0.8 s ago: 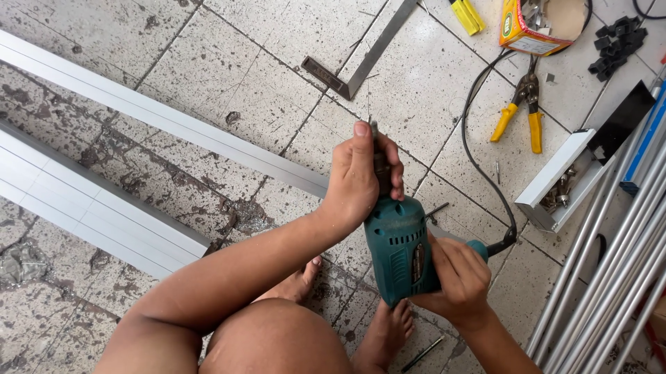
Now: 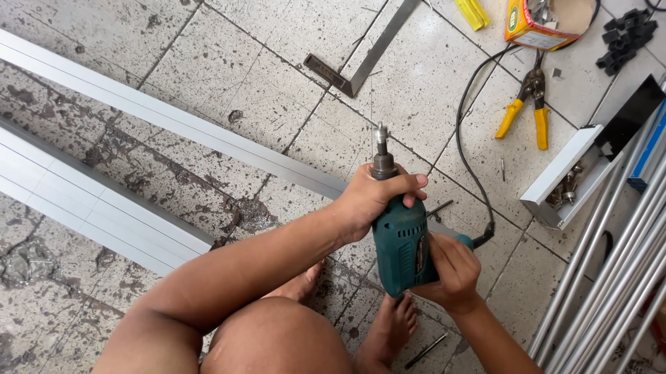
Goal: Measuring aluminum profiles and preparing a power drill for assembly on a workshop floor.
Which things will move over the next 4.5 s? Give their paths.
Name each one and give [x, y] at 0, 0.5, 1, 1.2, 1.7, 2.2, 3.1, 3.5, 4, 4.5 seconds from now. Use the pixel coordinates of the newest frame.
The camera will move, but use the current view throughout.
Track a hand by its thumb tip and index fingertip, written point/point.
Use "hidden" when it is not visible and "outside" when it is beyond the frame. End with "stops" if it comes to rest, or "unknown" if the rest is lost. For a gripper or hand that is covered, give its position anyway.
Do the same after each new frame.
teal corded power drill: [401, 237] [407, 229] [409, 226] [413, 229] [432, 228] [435, 228] [438, 270] [421, 244] [408, 250] [400, 249]
left hand: [427, 182]/[410, 194] [425, 177]/[418, 186] [427, 174]/[419, 183] [432, 179]/[425, 187] [422, 145]/[454, 164] [440, 145]/[455, 170] [439, 159]/[464, 188] [441, 178]/[437, 167] [433, 197]/[418, 210] [418, 208]/[414, 212]
right hand: [397, 279]/[425, 236] [400, 259]/[423, 228] [403, 258]/[430, 225] [400, 257]/[429, 227] [449, 250]/[452, 238] [431, 258]/[456, 236] [420, 303]/[455, 271] [418, 280]/[451, 251] [397, 288]/[434, 259] [395, 279]/[428, 257]

